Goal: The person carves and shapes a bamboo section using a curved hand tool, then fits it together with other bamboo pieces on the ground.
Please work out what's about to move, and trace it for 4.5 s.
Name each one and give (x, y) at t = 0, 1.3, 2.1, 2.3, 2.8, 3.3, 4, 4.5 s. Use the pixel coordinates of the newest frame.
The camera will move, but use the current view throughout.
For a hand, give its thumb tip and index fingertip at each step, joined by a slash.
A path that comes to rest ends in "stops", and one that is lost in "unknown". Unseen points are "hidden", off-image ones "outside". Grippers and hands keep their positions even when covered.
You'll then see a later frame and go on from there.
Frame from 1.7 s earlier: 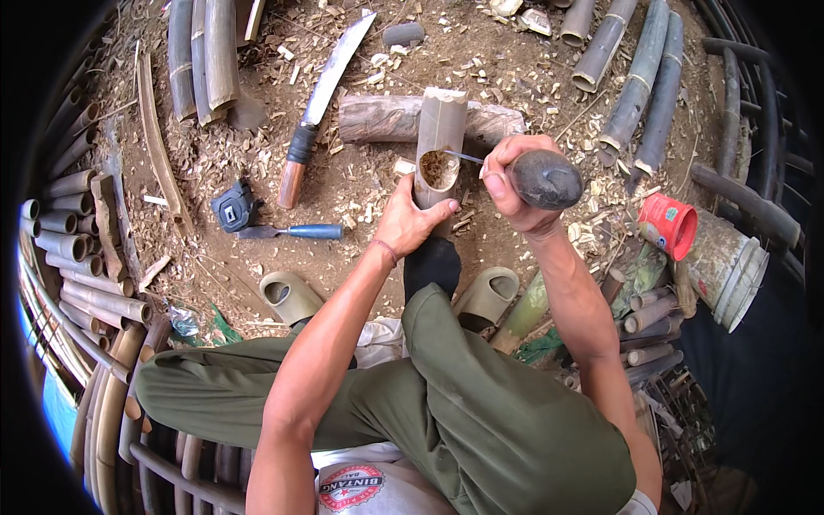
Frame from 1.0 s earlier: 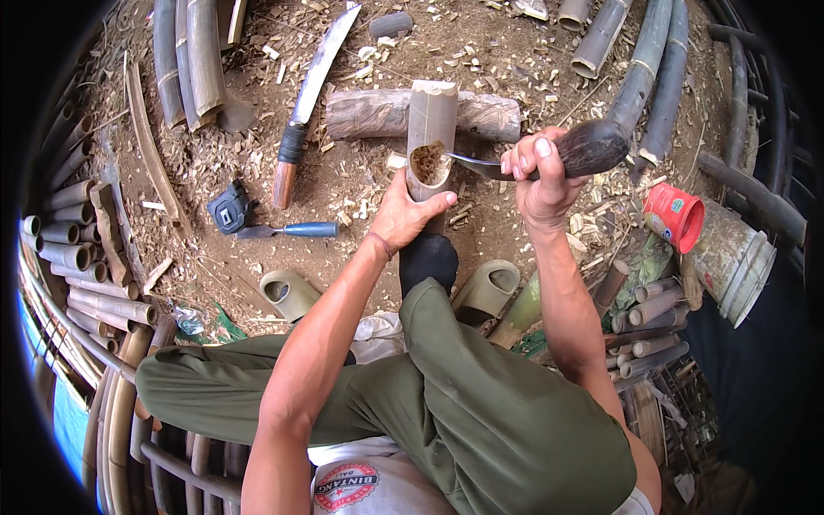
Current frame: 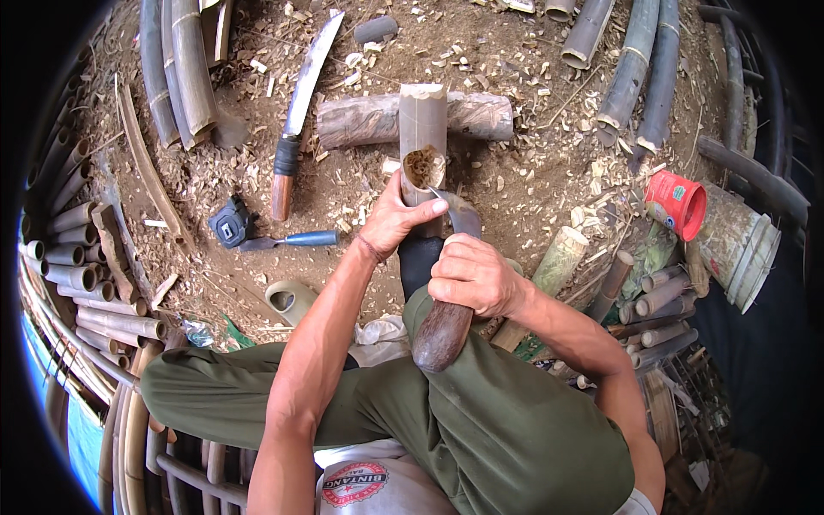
curved carving knife with dark wooden handle: (453, 277) (530, 148) (502, 144) (492, 118) (435, 266) (432, 256) (463, 107) (551, 152)
long bamboo section with carved holes: (422, 170) (421, 171) (424, 170) (425, 171) (424, 167) (426, 165) (425, 172) (426, 210)
brown bamboo tube: (192, 64) (192, 64) (192, 64) (192, 64) (192, 64) (192, 64) (192, 64) (166, 41)
left hand: (445, 205)/(426, 169) (453, 201)/(425, 170) (443, 167)/(429, 176) (435, 168)/(428, 176) (422, 201)/(424, 172) (427, 189)/(429, 178) (427, 199)/(427, 179) (229, 95)/(186, 101)
right hand: (442, 304)/(438, 287) (517, 131)/(525, 132) (476, 133)/(488, 122) (458, 111)/(469, 110) (428, 296)/(419, 279) (431, 280)/(424, 273) (431, 106)/(441, 99) (563, 179)/(570, 143)

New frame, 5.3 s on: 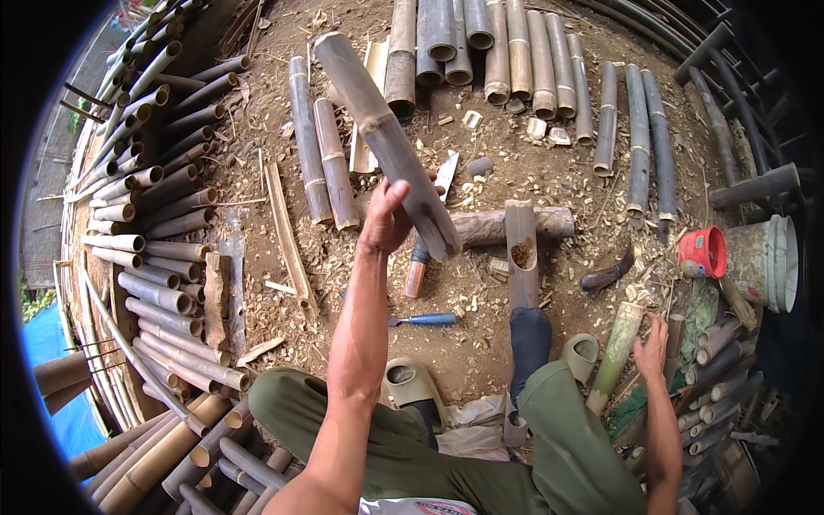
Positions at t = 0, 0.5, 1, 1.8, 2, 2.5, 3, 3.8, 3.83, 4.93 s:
brown bamboo tube: (386, 142) (601, 255) (599, 331) (603, 301) (596, 300) (605, 299) (596, 295) (646, 353) (646, 353) hidden
green bamboo mallet: (614, 357) (619, 345) (667, 375) (697, 479) (699, 392) (701, 471) (702, 384) (626, 343) stops
left hand: (402, 170)/(422, 159) (578, 277)/(573, 215) (603, 338)/(619, 301) (606, 317)/(617, 272) (603, 314)/(612, 270) (602, 312)/(611, 266) (595, 312)/(606, 264) (687, 241)/(678, 235) (695, 281)/(680, 266) (685, 377)/(652, 343)
right hand: (643, 339)/(655, 313) (590, 373)/(622, 361) (638, 418)/(656, 391) (631, 490)/(682, 420) (635, 487)/(672, 416) (628, 473)/(674, 410) (619, 472)/(652, 409) (594, 262)/(622, 275) (591, 261)/(620, 276) (565, 305)/(569, 279)

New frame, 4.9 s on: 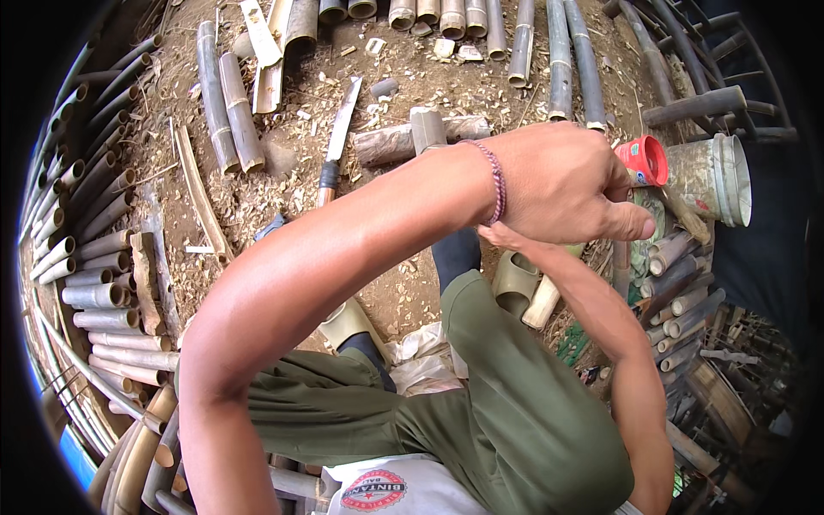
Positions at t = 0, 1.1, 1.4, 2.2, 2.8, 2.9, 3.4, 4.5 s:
long bamboo section with carved holes: (429, 135) (429, 135) (429, 135) (429, 135) (429, 135) (429, 135) (452, 246) (419, 182)
brown bamboo tube: hidden (482, 150) (485, 152) (587, 169) (193, 153) (203, 150) stops
left hand: (647, 236)/(593, 210) (524, 176)/(506, 127) (533, 167)/(514, 120) (569, 232)/(564, 136) (243, 163)/(216, 150) (305, 160)/(287, 146) (470, 272)/(446, 261) (451, 238)/(420, 225)
right hand: (492, 215)/(493, 188) (695, 131)/(592, 108) (697, 117)/(635, 135) unknown

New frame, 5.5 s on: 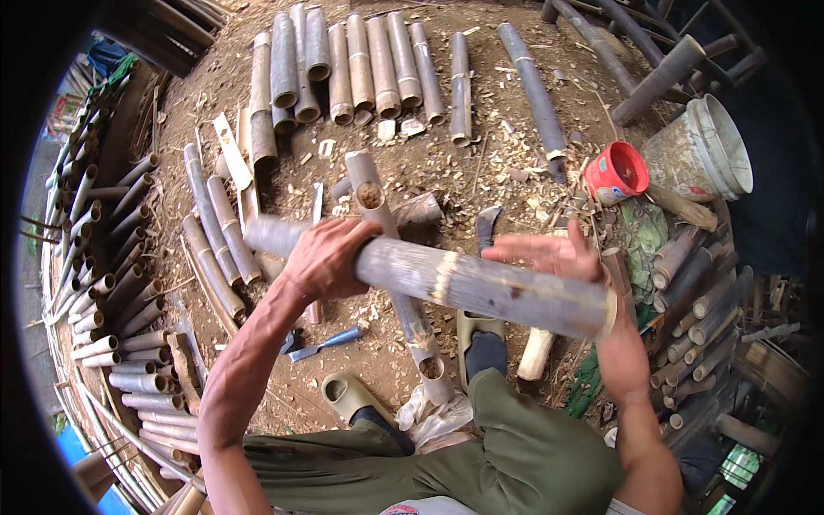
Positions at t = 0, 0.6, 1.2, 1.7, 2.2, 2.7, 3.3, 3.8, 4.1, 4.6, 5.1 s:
curved carving knife with dark wooden handle: (485, 232) (485, 232) (485, 232) (485, 232) (493, 243) (525, 294) (526, 320) (475, 367) (459, 363) (456, 362) (439, 301)
long bamboo section with carved holes: (403, 303) (403, 303) (368, 286) (374, 287) (378, 288) (377, 299) (383, 309) (385, 315) (385, 318) (384, 317) (378, 301)
long grey bamboo section with pale node: (431, 274) (422, 231) (433, 263) (405, 276) (416, 276) stops
left hand: (372, 275)/(382, 227) (427, 255)/(409, 235) (406, 319)/(377, 309) (419, 338)/(368, 312) (427, 336)/(370, 311) (422, 330)/(368, 304) (418, 321)/(369, 298) (421, 328)/(369, 305) (423, 329)/(370, 306) stops
right hand: (580, 233)/(504, 237) (462, 274)/(458, 245) (426, 299)/(440, 273) (403, 313)/(423, 285) (487, 261)/(504, 243) (517, 282)/(513, 269) (517, 313)/(513, 298) (469, 366)/(466, 356) (464, 364)/(462, 356) (466, 362)/(468, 354) (444, 304)/(445, 293)

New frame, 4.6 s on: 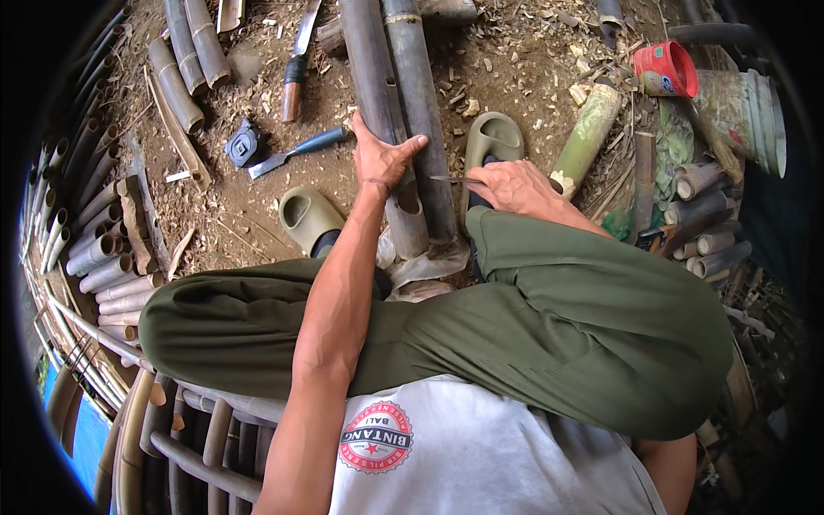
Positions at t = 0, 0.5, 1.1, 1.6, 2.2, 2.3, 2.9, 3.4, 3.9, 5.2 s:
curved carving knife with dark wooden handle: (466, 180) (462, 96) (496, 57) outside outside outside (548, 33) (557, 43) stops
long bamboo section with carved holes: (380, 109) (378, 91) (377, 83) (374, 69) (375, 74) (368, 67) (319, 28) (169, 78) stops
long grey bamboo section with pale node: (418, 100) (418, 100) (418, 100) (418, 100) (418, 100) (418, 100) (418, 100) (418, 100) (410, 97) (410, 75)
left hand: (425, 140)/(357, 107) (429, 141)/(361, 110) (428, 144)/(359, 112) (429, 150)/(360, 126) (429, 155)/(361, 133) unknown
right hand: (474, 188)/(477, 179) (463, 105)/(464, 96) (497, 71)/(495, 62) (446, 6)/outside (447, 7)/outside (447, 5)/outside (563, 70)/(565, 38) (569, 196)/(600, 188) (541, 203)/(556, 204) (546, 218)/(561, 212)

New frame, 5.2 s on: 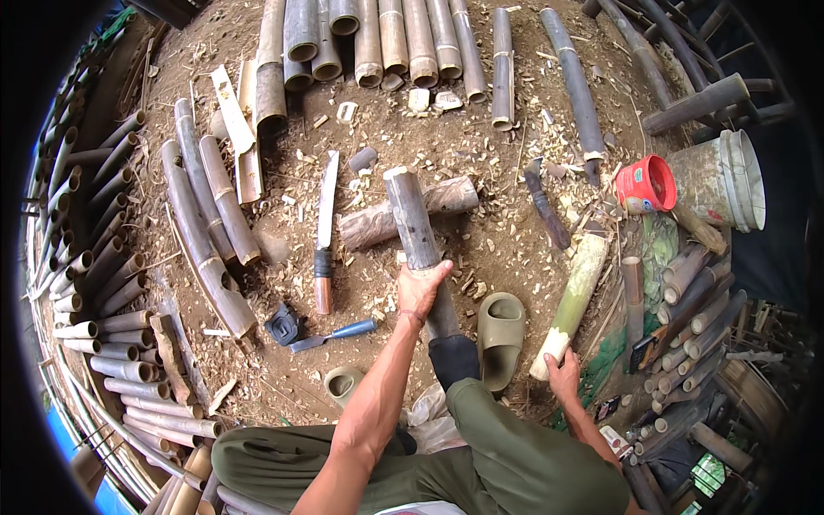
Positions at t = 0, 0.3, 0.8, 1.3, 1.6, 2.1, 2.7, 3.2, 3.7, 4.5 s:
machete with wooden handle: (324, 233) (324, 233) (324, 233) (324, 233) (324, 233) (406, 195) (669, 193) (504, 205) (481, 215) (474, 215)
short purplish-brown bamboo tube: (228, 200) (228, 200) (228, 200) (228, 200) (228, 200) (228, 200) (228, 200) (230, 194) (234, 199) (234, 184)
left hand: (448, 261)/(429, 258) (446, 266)/(432, 263) (439, 275)/(432, 271) (439, 272)/(431, 268) (362, 267)/(331, 261) (401, 282)/(414, 289) (313, 273)/(303, 257) (267, 241)/(243, 251) (258, 242)/(263, 244) (228, 275)/(197, 269)
right hand: (547, 357)/(561, 347) (548, 359)/(561, 346) (546, 361)/(563, 347) (545, 360)/(561, 346) (560, 337)/(585, 315) (421, 257)/(404, 240) (684, 205)/(670, 193) (492, 261)/(507, 247) (476, 269)/(492, 251) (479, 267)/(494, 249)

